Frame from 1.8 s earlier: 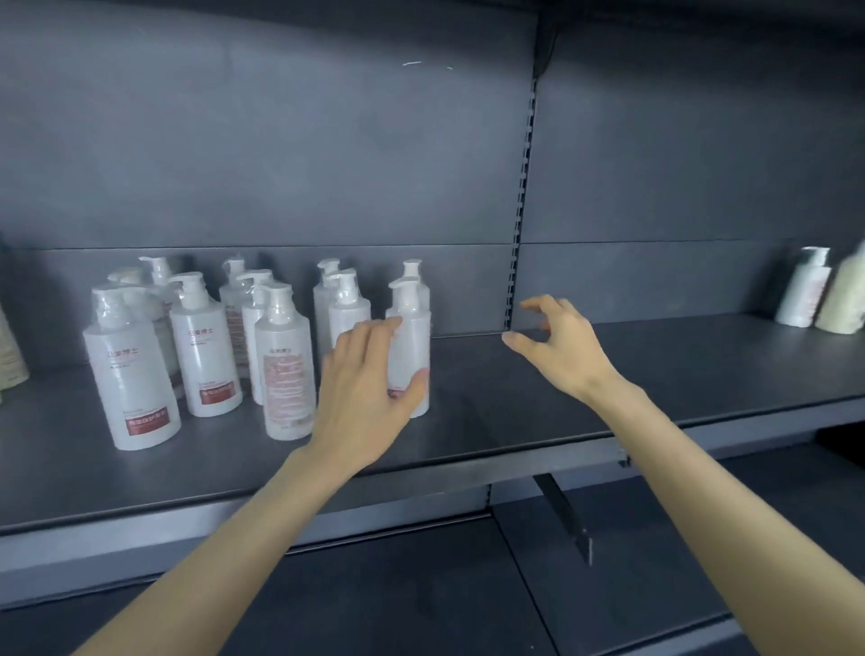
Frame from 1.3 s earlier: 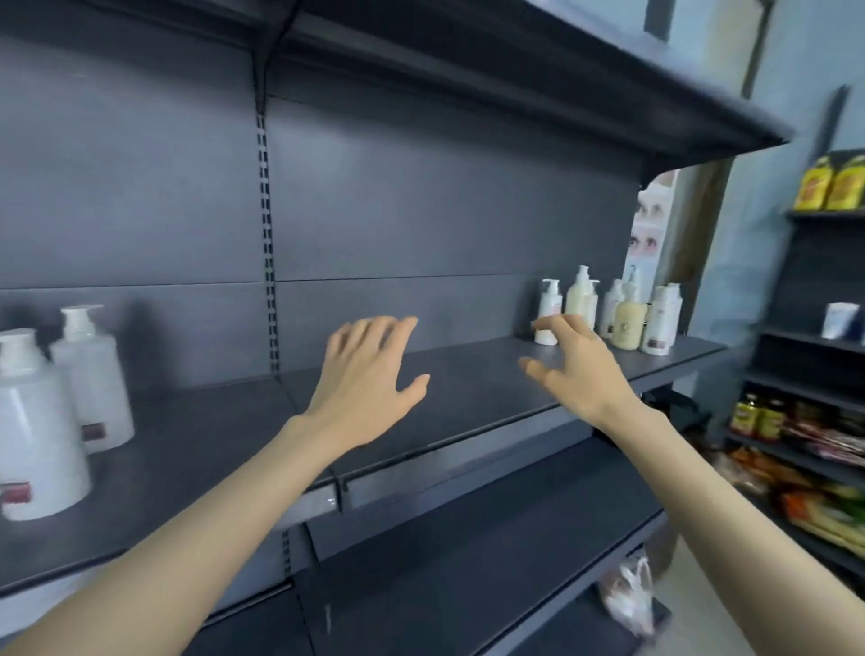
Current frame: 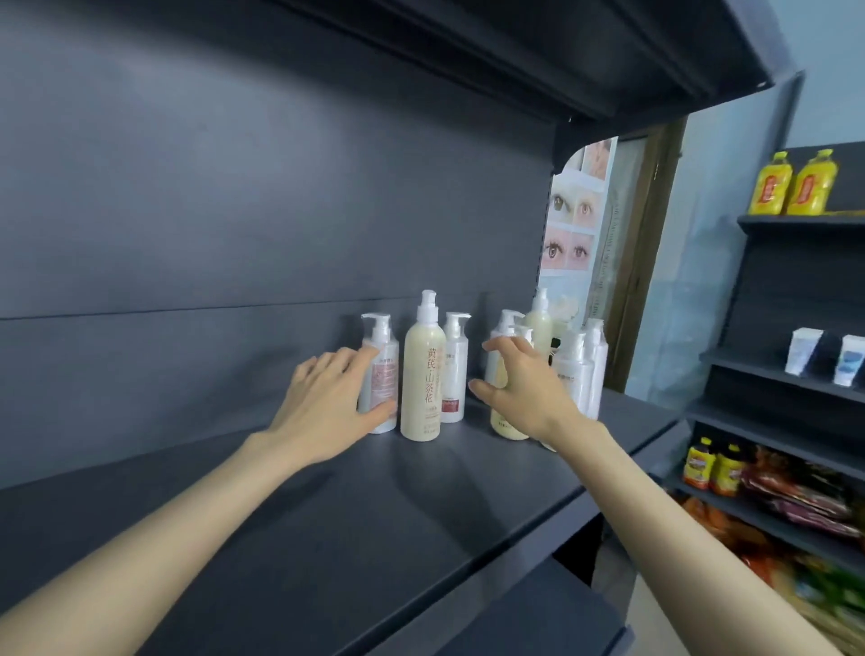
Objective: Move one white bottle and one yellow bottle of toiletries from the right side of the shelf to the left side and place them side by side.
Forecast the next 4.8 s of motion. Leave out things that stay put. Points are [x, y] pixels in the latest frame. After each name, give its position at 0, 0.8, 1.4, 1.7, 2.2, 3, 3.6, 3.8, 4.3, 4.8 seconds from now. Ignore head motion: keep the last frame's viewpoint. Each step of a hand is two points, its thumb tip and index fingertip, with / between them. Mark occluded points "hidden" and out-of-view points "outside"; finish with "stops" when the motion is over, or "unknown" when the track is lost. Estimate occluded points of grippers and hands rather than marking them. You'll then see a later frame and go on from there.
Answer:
white pump bottle with red label: [381, 379] [378, 380] [366, 381] [349, 393] [205, 578] hidden hidden hidden hidden hidden
tall pale yellow pump bottle: [423, 376] [427, 373] [431, 369] [430, 370] [366, 481] hidden hidden hidden hidden hidden
left hand: [397, 393]/[380, 341] [391, 364]/[369, 356] [376, 354]/[369, 355] [361, 350]/[355, 365] [188, 499]/[205, 546] unknown
right hand: [472, 377]/[484, 340] [422, 350]/[429, 337] [423, 345]/[429, 335] [421, 330]/[429, 329] [332, 413]/[342, 413] unknown

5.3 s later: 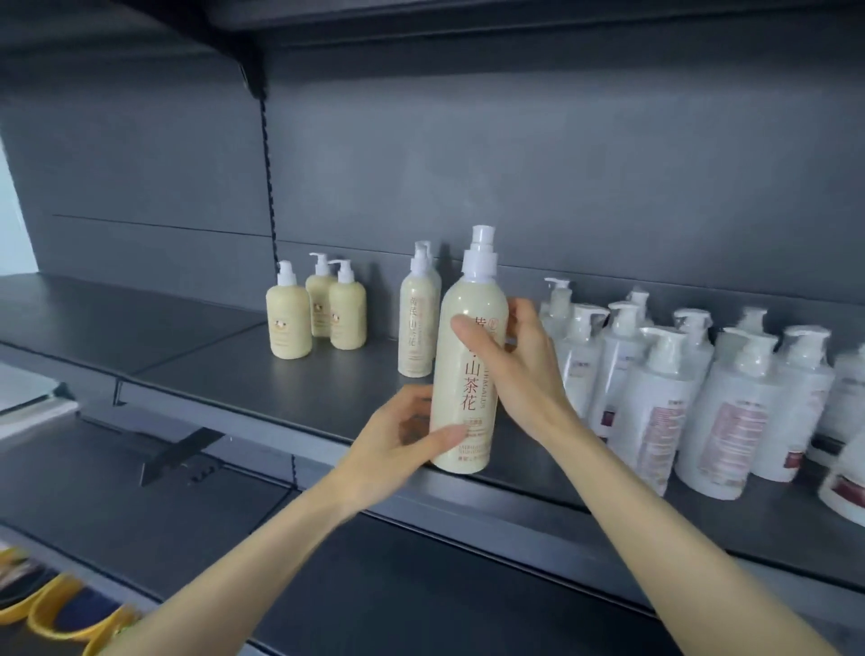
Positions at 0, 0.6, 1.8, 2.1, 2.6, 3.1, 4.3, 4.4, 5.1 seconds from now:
tall pale yellow pump bottle: [469, 367] [384, 341] [404, 328] stops
left hand: [466, 425]/[456, 394] [379, 384]/[379, 359] [398, 367]/[404, 348] [378, 374]/[384, 365] [480, 363]/[503, 326] outside unknown
right hand: [453, 317]/[479, 311] [371, 316]/[384, 296] [390, 308]/[410, 289] [397, 316]/[425, 312] [563, 346]/[600, 324] unknown

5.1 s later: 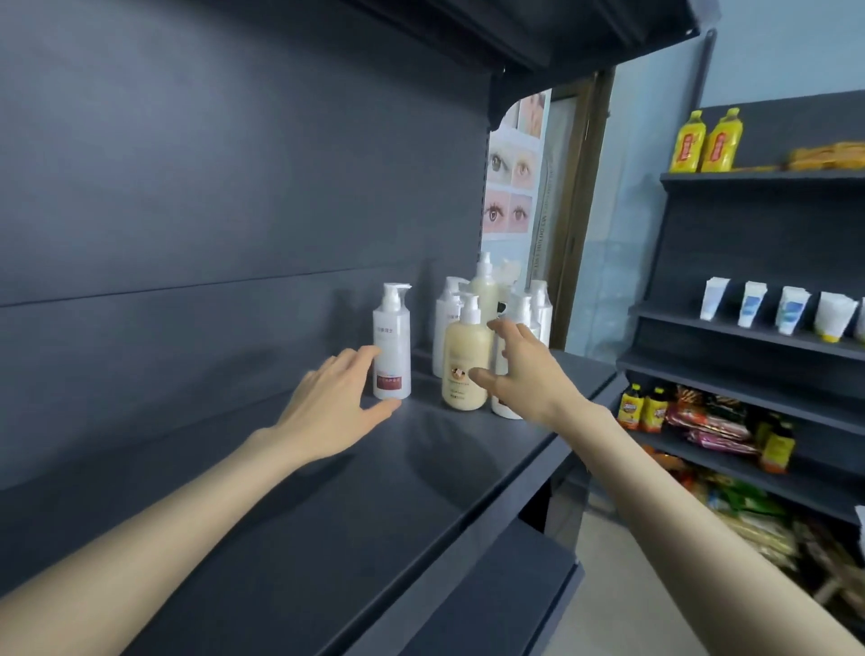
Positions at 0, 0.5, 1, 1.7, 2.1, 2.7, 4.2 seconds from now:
white pump bottle with red label: [392, 348] [392, 348] [384, 350] [375, 346] [312, 380] hidden hidden
short wide yellow pump bottle: [466, 361] [466, 361] [444, 348] [444, 348] [423, 351] outside hidden
left hand: [400, 390]/[382, 345] [407, 348]/[376, 319] [394, 356]/[377, 338] [386, 342]/[370, 339] [313, 365]/[302, 373] unknown
right hand: [468, 365]/[486, 319] [449, 351]/[475, 313] [427, 344]/[460, 331] [435, 338]/[449, 334] [415, 338]/[414, 333] outside unknown

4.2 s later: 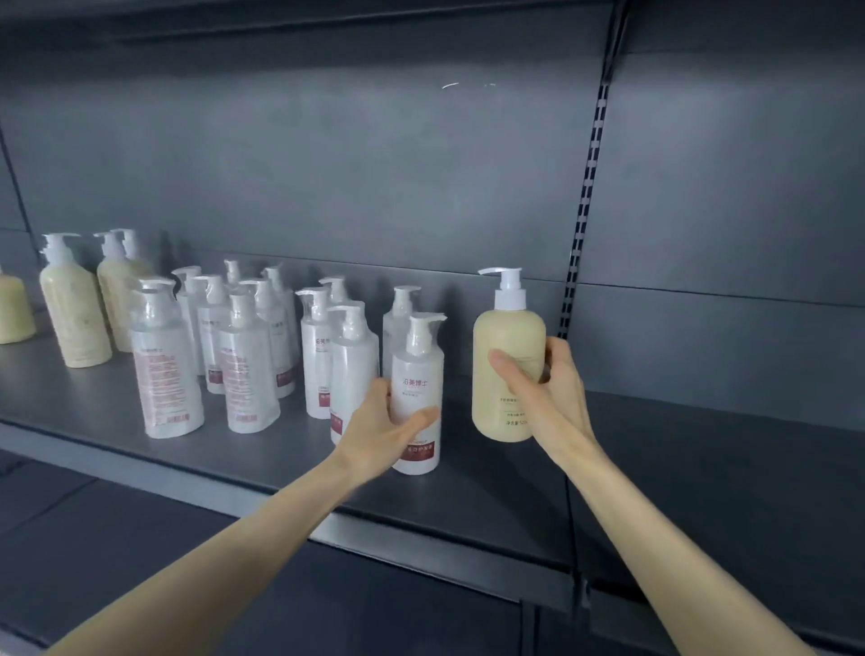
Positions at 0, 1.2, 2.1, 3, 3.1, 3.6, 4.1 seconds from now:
short wide yellow pump bottle: [508, 369] outside outside outside outside outside outside
left hand: [434, 409]/[411, 390] outside/[35, 420] outside outside outside outside outside
right hand: [493, 351]/[521, 336] [8, 358]/[35, 330] outside outside outside outside outside

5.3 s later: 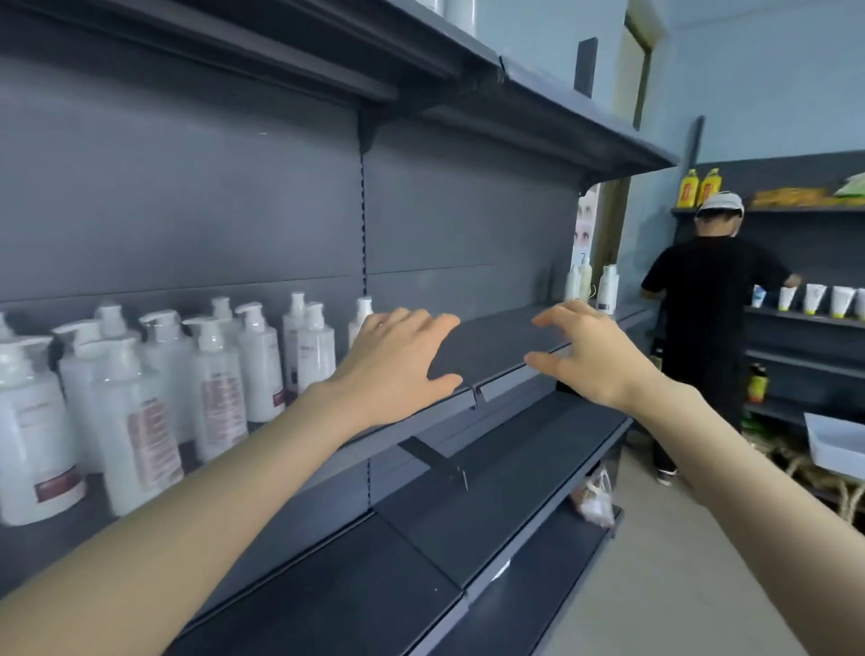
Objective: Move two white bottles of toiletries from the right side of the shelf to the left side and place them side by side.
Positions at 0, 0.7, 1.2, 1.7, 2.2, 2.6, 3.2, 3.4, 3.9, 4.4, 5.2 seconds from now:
white pump bottle with red label: [607, 291] [607, 291] [607, 291] [607, 291] [607, 291] [610, 290] [609, 279] [600, 282] [601, 296] [608, 321] [464, 347]
white pump bottle with red label: [361, 329] [361, 329] [361, 329] [361, 329] [361, 329] [625, 281] [632, 267] [634, 266] [640, 269] [647, 282] [511, 299]
left hand: [468, 363]/[460, 308] [589, 302]/[584, 277] [607, 291]/[599, 275] [602, 285]/[594, 272] [622, 286]/[604, 270] [624, 289]/[603, 282] [617, 274]/[604, 270] [603, 276]/[597, 273] [606, 286]/[591, 287] [612, 306]/[592, 309] [466, 328]/[440, 332]
right hand: [524, 350]/[531, 317] [624, 301]/[626, 282] [637, 284]/[637, 271] [625, 278]/[628, 268] [623, 279]/[623, 271] [612, 279]/[610, 273] [614, 262]/[609, 262] [609, 263]/[600, 264] [601, 267]/[586, 268] [596, 281]/[575, 283] [449, 301]/[442, 298]

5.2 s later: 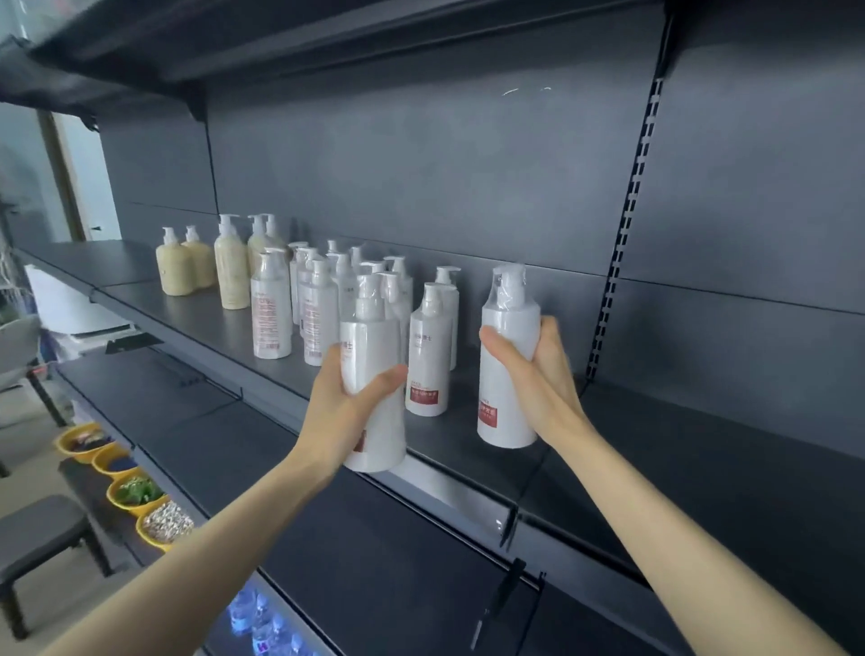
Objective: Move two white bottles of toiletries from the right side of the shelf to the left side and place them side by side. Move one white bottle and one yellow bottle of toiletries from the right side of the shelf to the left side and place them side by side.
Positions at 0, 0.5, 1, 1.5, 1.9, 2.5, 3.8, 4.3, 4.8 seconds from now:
white pump bottle with red label: [372, 385] [347, 354] [362, 345] [364, 344] [358, 342] [342, 349] hidden hidden hidden
white pump bottle with red label: [508, 367] [441, 367] [433, 360] [433, 358] [423, 358] [445, 344] hidden hidden hidden
left hand: [406, 365]/[382, 349] [380, 354]/[364, 330] [394, 352]/[385, 328] [397, 353]/[387, 332] [391, 368]/[374, 331] [482, 428]/[490, 373] unknown
right hand: [484, 327]/[510, 323] [454, 344]/[494, 343] [457, 352]/[496, 339] [464, 353]/[501, 342] [457, 352]/[495, 352] [624, 449]/[667, 416] unknown

